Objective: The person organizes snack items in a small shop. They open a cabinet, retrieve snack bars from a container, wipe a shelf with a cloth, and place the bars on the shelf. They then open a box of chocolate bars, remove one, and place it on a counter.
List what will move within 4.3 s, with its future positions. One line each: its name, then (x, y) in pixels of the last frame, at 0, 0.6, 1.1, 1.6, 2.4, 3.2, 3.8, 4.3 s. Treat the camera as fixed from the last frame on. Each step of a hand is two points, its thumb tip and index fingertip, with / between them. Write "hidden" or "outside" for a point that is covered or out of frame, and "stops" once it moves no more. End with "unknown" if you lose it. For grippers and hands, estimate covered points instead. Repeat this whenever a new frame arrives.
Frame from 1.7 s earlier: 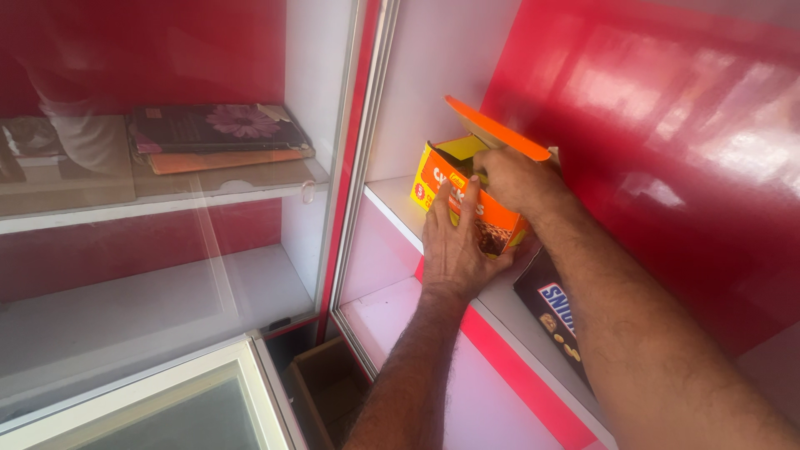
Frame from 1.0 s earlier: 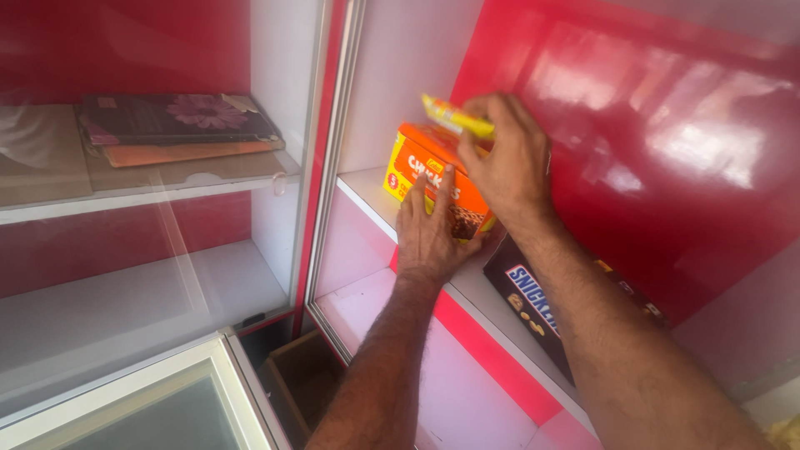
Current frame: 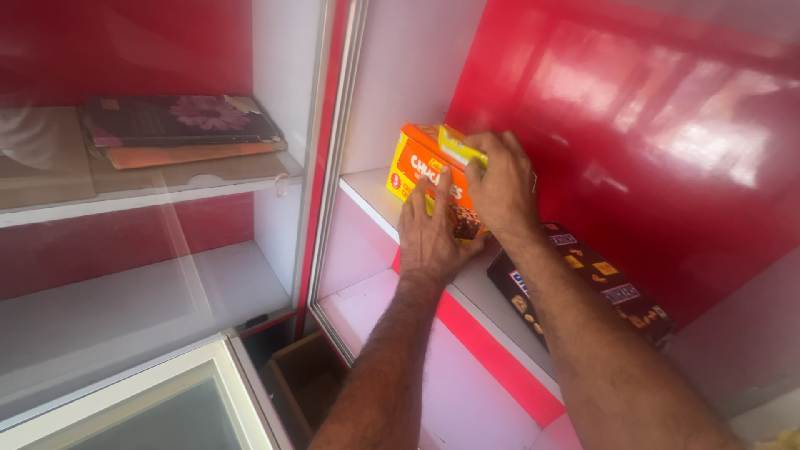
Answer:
yellow and orange chocolate bar: (462, 149) (450, 230) (260, 298) outside hidden hidden hidden hidden
orange Chuckles box: (441, 179) (460, 189) (460, 189) (460, 189) hidden hidden hidden hidden
left hand: (490, 242)/(445, 167) (368, 220)/(391, 216) (246, 293)/(247, 263) outside unknown
right hand: (476, 160)/(472, 144) (457, 232)/(461, 211) (279, 299)/(298, 260) (21, 424)/(12, 401) unknown

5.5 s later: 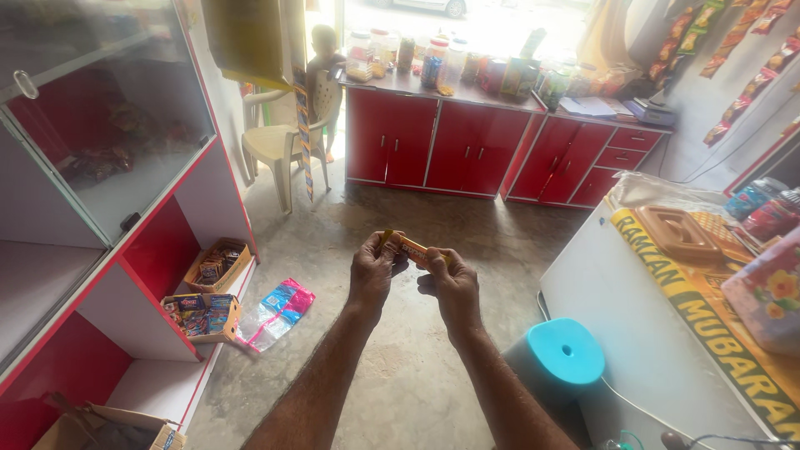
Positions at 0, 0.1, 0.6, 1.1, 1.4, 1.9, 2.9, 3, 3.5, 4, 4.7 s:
yellow and orange chocolate bar: (412, 249) (404, 235) (382, 162) (400, 119) (408, 103) (420, 83) (402, 75) (401, 77) (388, 87) (378, 93) (373, 93)
left hand: (396, 235)/(404, 238) (385, 220)/(392, 226) (374, 143)/(376, 153) (396, 103)/(395, 104) (405, 85)/(404, 88) (415, 66)/(419, 71) (402, 61)/(401, 62) (402, 65)/(400, 66) (375, 77)/(366, 74) (378, 74)/(364, 68) (363, 82)/(356, 73)
right hand: (432, 251)/(421, 254) (410, 239)/(409, 238) (387, 154)/(391, 157) (405, 106)/(409, 111) (418, 88)/(419, 93) (429, 72)/(431, 69) (412, 65)/(412, 64) (411, 67)/(411, 66) (394, 76)/(395, 76) (383, 84)/(385, 85) (379, 86)/(381, 85)

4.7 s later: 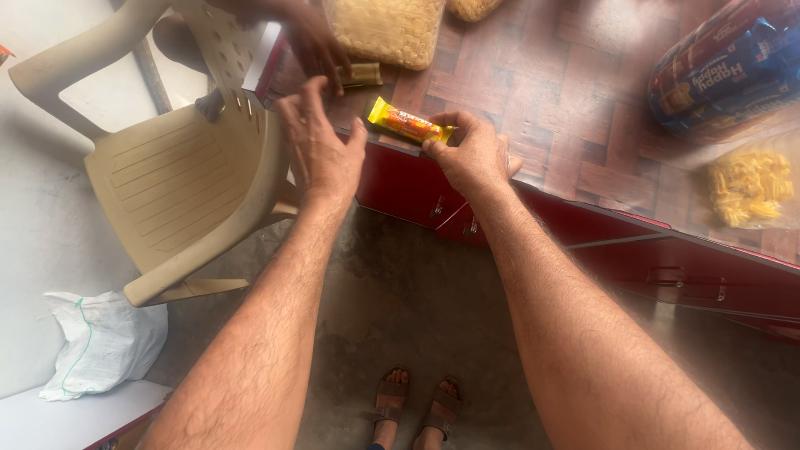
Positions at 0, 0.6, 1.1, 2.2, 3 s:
yellow and orange chocolate bar: (410, 124) (402, 93) (353, 75) hidden hidden
yellowish banknote: (359, 75) (351, 99) (364, 107) outside outside
left hand: (356, 124)/(321, 82) (354, 107)/(342, 102) (352, 111)/(345, 112) outside outside
right hand: (425, 147)/(436, 126) (426, 105)/(429, 95) (389, 138)/(409, 109) outside unknown

